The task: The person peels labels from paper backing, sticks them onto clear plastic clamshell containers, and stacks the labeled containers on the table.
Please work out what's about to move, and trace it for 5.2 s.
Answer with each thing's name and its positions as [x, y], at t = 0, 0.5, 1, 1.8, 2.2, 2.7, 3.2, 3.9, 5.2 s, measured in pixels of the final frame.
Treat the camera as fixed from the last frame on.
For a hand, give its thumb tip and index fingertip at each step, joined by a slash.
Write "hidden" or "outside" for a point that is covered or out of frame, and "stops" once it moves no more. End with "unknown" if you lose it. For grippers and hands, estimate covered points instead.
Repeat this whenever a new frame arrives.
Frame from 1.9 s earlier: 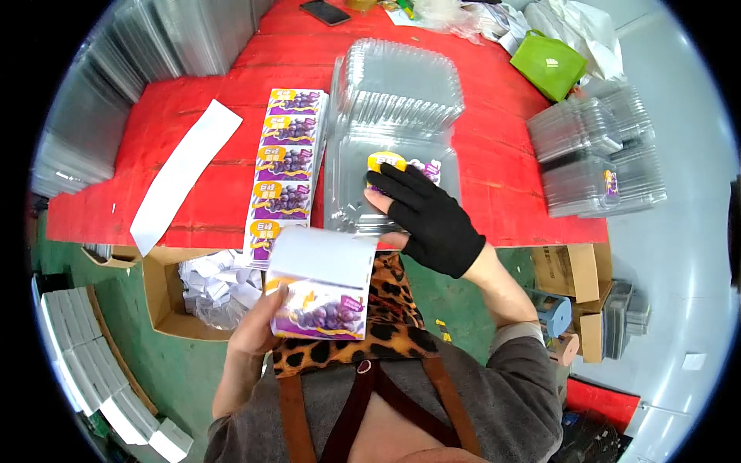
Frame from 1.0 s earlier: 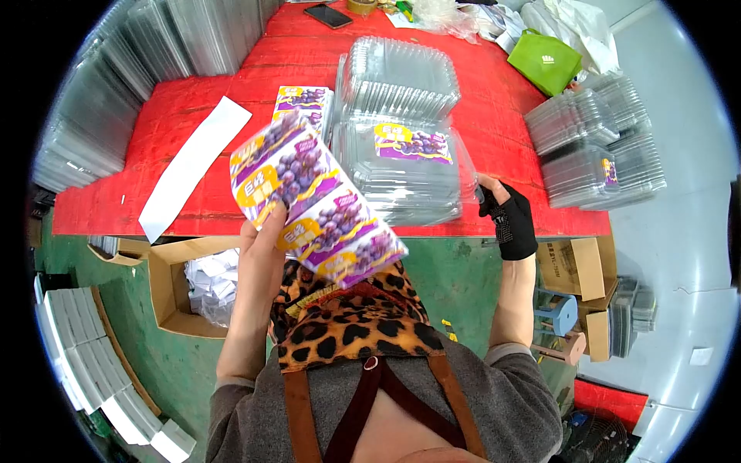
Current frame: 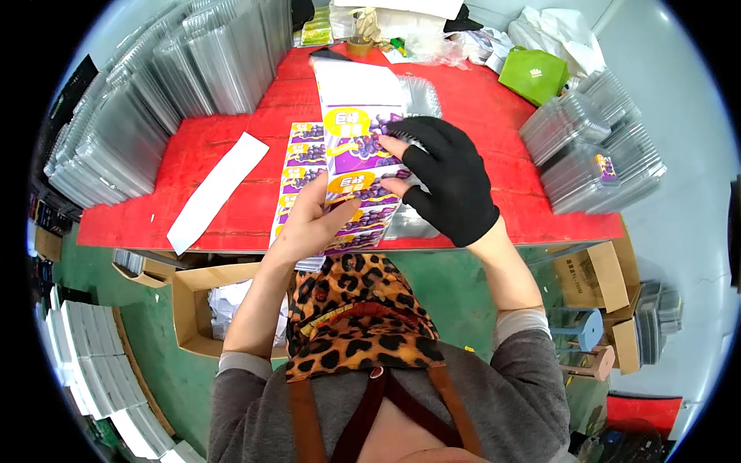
grape label backing sheet: [361, 156] [354, 196] [278, 60] [353, 94] [364, 99] [364, 116] [342, 165] [354, 191] [302, 104]
purple grape label: [364, 137] [383, 174] [428, 216] [388, 172] [388, 173] [392, 181] hidden hidden hidden
purple grape label: [362, 185] hidden hidden hidden hidden hidden [289, 149] [333, 137] [460, 262]
purple grape label: [360, 218] hidden hidden [313, 93] [323, 98] [324, 110] [344, 165] [357, 193] [290, 103]
clear plastic clamshell container: [428, 153] [439, 133] [439, 133] [439, 133] [439, 133] hidden hidden hidden hidden
clear plastic clamshell container: hidden [387, 180] [387, 180] [387, 180] [387, 180] [387, 191] [424, 177] [390, 133] [390, 133]
left hand: [360, 198]/[364, 173] [366, 193]/[370, 187] [267, 112]/[291, 82] [280, 111]/[320, 93] [285, 115]/[328, 97] [284, 125]/[324, 106] [275, 157]/[293, 143] [315, 170]/[333, 148] [276, 99]/[311, 83]
right hand: [394, 181]/[392, 143] [421, 164]/[416, 157] [460, 221]/[456, 205] [411, 193]/[401, 176] [381, 214]/[384, 176] [420, 223]/[417, 181] [444, 193]/[447, 181] [417, 223]/[397, 204] [492, 240]/[480, 225]

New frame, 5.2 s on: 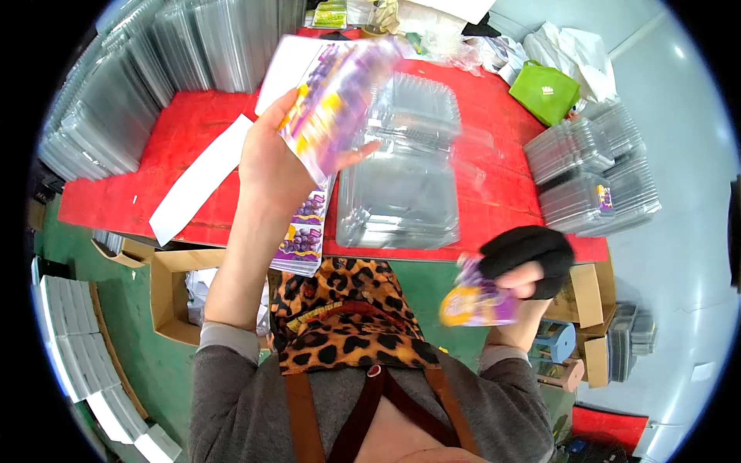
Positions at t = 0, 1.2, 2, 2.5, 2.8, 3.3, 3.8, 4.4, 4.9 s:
grape label backing sheet: [324, 102] [353, 97] [355, 112] [355, 182] [369, 197] [358, 154] [348, 168] [362, 170] [370, 169]
purple grape label: [478, 301] [400, 190] [410, 183] hidden hidden hidden hidden hidden hidden
purple grape label: [310, 98] [326, 103] [327, 115] [329, 164] [354, 175] [372, 150] [369, 190] [383, 188] [390, 190]
clear plastic clamshell container: [398, 199] [398, 199] [402, 199] [432, 204] [452, 183] hidden hidden hidden hidden
left hand: [296, 92]/[337, 79] [304, 109]/[343, 89] [303, 116]/[344, 102] [306, 175]/[317, 153] [331, 179]/[335, 158] [363, 209]/[376, 195] [374, 220]/[377, 212] [379, 228]/[386, 214] [383, 234]/[391, 220]
right hand: [513, 284]/[502, 266] [406, 224]/[416, 184] [427, 232]/[434, 204] [446, 216]/[455, 204] [449, 223]/[467, 207] [414, 259]/[407, 217] [407, 213]/[399, 186] [409, 225]/[401, 202] [416, 224]/[411, 208]

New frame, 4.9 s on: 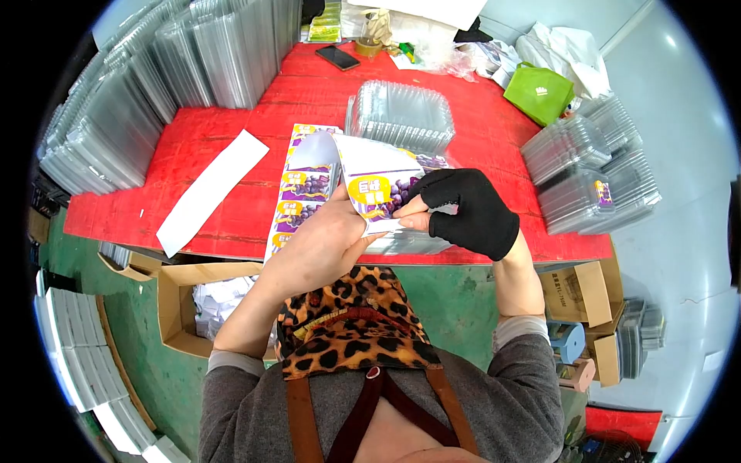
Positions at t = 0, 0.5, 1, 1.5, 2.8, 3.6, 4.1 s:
grape label backing sheet: [365, 176] [325, 116] [332, 122] [337, 123] [338, 142] [324, 159] [321, 160]
purple grape label: [384, 194] [480, 277] [401, 196] [399, 194] [415, 177] [404, 197] [405, 196]
clear plastic clamshell container: hidden [393, 211] [393, 211] [393, 211] [400, 197] [396, 209] [395, 207]
left hand: [379, 237]/[387, 223] [314, 131]/[343, 124] [301, 114]/[331, 106] [304, 117]/[333, 109] [312, 142]/[332, 132] [326, 194]/[305, 151] [324, 196]/[311, 150]
right hand: [411, 225]/[405, 211] [503, 265]/[497, 250] [414, 216]/[409, 207] [406, 218]/[403, 202] [445, 229]/[452, 216] [415, 246]/[411, 231] [414, 245]/[414, 227]

